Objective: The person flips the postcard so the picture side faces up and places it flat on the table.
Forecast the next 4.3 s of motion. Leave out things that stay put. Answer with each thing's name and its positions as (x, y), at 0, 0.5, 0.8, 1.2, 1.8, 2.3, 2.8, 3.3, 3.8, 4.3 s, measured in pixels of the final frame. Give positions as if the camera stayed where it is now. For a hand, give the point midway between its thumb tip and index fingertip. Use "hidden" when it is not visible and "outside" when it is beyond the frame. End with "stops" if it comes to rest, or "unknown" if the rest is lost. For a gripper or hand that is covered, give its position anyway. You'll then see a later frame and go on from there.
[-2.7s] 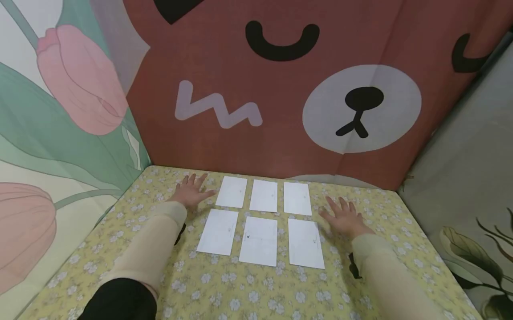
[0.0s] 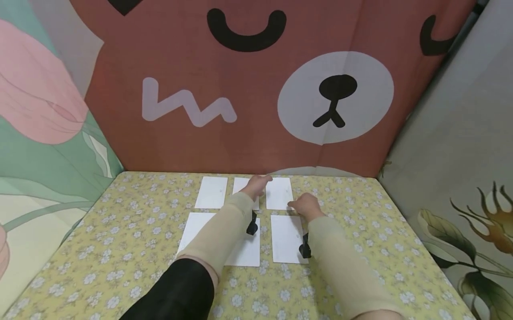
red postcard with white back: (280, 194) (280, 193) (281, 193) (282, 189) (282, 187) (283, 179) (279, 181) (282, 182) (284, 182) (281, 187)
left hand: (271, 178) (270, 180) (273, 185) (273, 182) (273, 174) (283, 174) (276, 166) (273, 169) (268, 170) (268, 173)
right hand: (295, 208) (293, 209) (293, 209) (293, 209) (299, 205) (292, 196) (282, 200) (282, 198) (305, 188) (300, 201)

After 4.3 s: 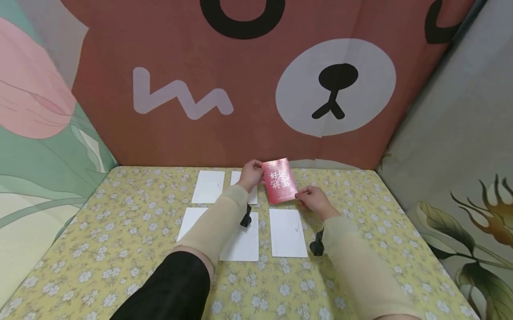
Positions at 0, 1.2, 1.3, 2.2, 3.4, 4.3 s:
left hand: (266, 168) (274, 177) (273, 175) (236, 164) (239, 179) (240, 162)
right hand: (299, 196) (297, 205) (296, 205) (266, 196) (257, 204) (265, 196)

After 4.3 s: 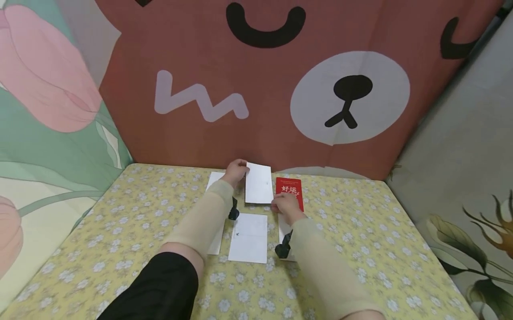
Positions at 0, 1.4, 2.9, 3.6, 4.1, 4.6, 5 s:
blue postcard with white back: (259, 184) (268, 171) (255, 189) stops
left hand: (251, 165) (258, 165) (248, 176) (249, 183) (249, 182) (230, 168) (215, 171)
right hand: (274, 200) (268, 196) (272, 203) (269, 206) (272, 199) (257, 195) (241, 197)

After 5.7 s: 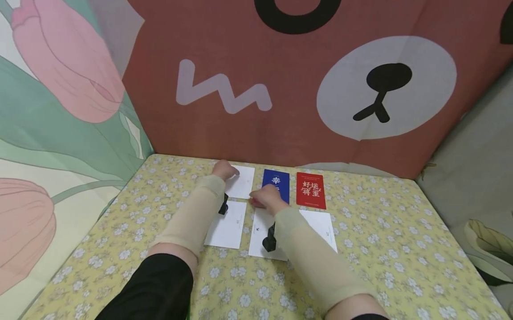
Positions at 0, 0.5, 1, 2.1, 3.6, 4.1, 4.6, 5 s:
green postcard with two lines of small text: (240, 182) (240, 182) (240, 180) (240, 175) (252, 163) (250, 160) (242, 176) (240, 175)
left hand: (237, 172) (239, 175) (229, 168) (229, 157) (236, 156) (228, 159) (221, 175) (218, 182)
right hand: (253, 197) (254, 194) (257, 195) (258, 192) (254, 188) (257, 184) (259, 188) (261, 187)

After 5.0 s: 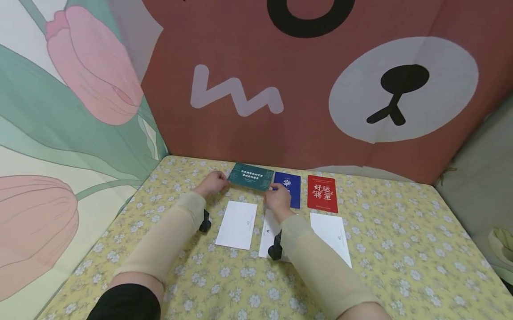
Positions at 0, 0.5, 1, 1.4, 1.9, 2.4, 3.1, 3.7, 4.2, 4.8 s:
green postcard with four large characters: (236, 225) (236, 225) (236, 225) (236, 225) (236, 225) (236, 225) (236, 225) (236, 223) (237, 219) (231, 195)
left hand: (229, 183) (228, 186) (226, 189) (225, 188) (228, 186) (224, 195) (221, 229) (227, 235) (228, 235) (211, 198)
right hand: (271, 189) (269, 187) (265, 191) (266, 190) (264, 191) (262, 199) (260, 210) (257, 209) (257, 203) (260, 197)

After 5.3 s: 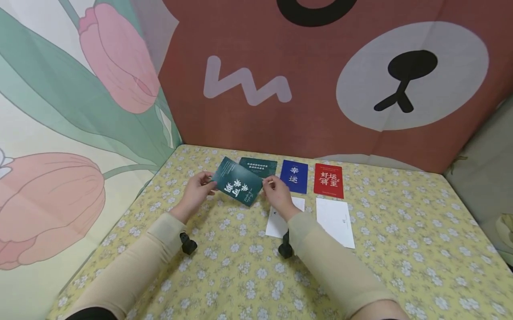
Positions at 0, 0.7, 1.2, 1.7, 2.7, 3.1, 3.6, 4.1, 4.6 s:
green postcard with four large characters: (238, 182) (238, 183) (239, 192) (241, 199) (240, 203) stops
left hand: (218, 180) (215, 180) (217, 194) (223, 209) (227, 212) (228, 215) (227, 211) (238, 204) (256, 208)
right hand: (265, 183) (262, 184) (264, 182) (264, 185) (260, 187) (259, 191) (262, 186) (277, 183) (295, 188)

